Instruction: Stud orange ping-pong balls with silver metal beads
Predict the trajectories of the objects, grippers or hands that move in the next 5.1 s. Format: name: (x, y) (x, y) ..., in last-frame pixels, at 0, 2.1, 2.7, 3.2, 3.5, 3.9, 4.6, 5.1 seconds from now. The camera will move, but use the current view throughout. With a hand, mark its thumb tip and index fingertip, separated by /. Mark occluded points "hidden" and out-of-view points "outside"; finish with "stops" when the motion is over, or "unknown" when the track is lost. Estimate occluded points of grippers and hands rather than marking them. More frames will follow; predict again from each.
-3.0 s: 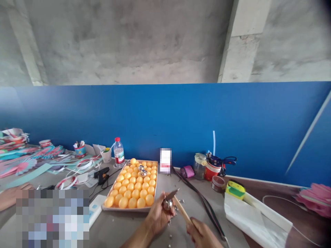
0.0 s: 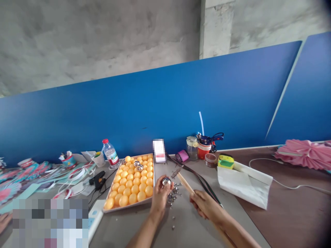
orange ping-pong ball with silver studs: (166, 183) (169, 183) (174, 186) (175, 186) (176, 188) (178, 188) (180, 191) (180, 192)
left hand: (169, 183)/(166, 177) (170, 184)/(167, 174) (173, 186)/(172, 181) (176, 191)/(175, 182) (178, 193)/(177, 182) (179, 194)/(180, 185) (182, 195)/(184, 190) (181, 195)/(184, 191)

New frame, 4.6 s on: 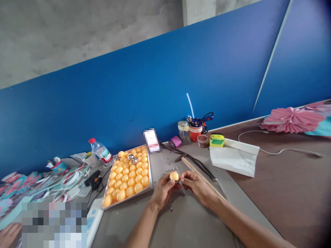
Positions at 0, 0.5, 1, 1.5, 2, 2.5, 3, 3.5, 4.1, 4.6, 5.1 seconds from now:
orange ping-pong ball with silver studs: (174, 177) (174, 178) (175, 180) (176, 181) (176, 180) (164, 171) (161, 170) stops
pile of silver metal beads: (171, 172) (171, 172) (171, 172) (171, 172) (171, 172) (171, 175) (170, 179) (163, 183) hidden hidden hidden
left hand: (175, 181)/(178, 176) (175, 181)/(178, 177) (176, 183)/(179, 178) (177, 185)/(179, 178) (177, 183)/(179, 176) (166, 173)/(165, 169) (163, 171)/(162, 167) (162, 171)/(159, 166) stops
right hand: (180, 180)/(182, 181) (180, 180)/(182, 181) (180, 181)/(182, 182) (180, 180)/(183, 182) (181, 180)/(183, 181) (179, 185)/(175, 169) (178, 189)/(174, 174) (170, 187)/(171, 166) (165, 186)/(159, 172) (164, 181)/(158, 179) (169, 210)/(161, 189)

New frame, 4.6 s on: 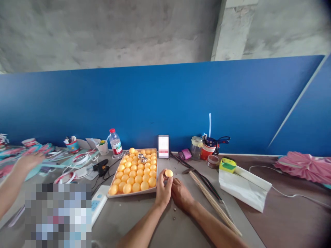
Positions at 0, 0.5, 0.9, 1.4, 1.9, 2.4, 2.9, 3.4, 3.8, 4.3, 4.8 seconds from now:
left hand: (170, 177)/(167, 170) (170, 177)/(167, 170) (171, 176)/(167, 170) (170, 176)/(167, 170) (172, 176)/(169, 170) (174, 178)/(172, 172) stops
right hand: (169, 188)/(163, 183) (171, 216)/(166, 194) (173, 192)/(172, 183) (171, 192)/(165, 182) (188, 180)/(185, 174) (183, 182)/(180, 186) (183, 186)/(179, 188) (185, 181)/(181, 182) (182, 183)/(179, 188) (182, 183)/(179, 187) (185, 181)/(180, 180)

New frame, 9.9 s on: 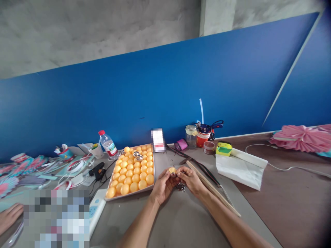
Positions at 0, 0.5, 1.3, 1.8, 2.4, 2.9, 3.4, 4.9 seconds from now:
right hand: (176, 172)/(178, 174) (176, 173)/(177, 176) (176, 173)/(179, 175) (183, 177)/(181, 176) (180, 179)/(180, 179) (182, 178)/(180, 182) (178, 171)/(179, 174) (178, 170)/(179, 173)

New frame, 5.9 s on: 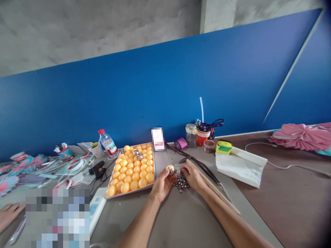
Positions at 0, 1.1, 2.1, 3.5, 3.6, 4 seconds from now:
right hand: (183, 169)/(181, 172) (177, 174)/(176, 174) (176, 171)/(177, 175) (184, 175)/(182, 177) (183, 174)/(182, 177) (183, 178)/(181, 179)

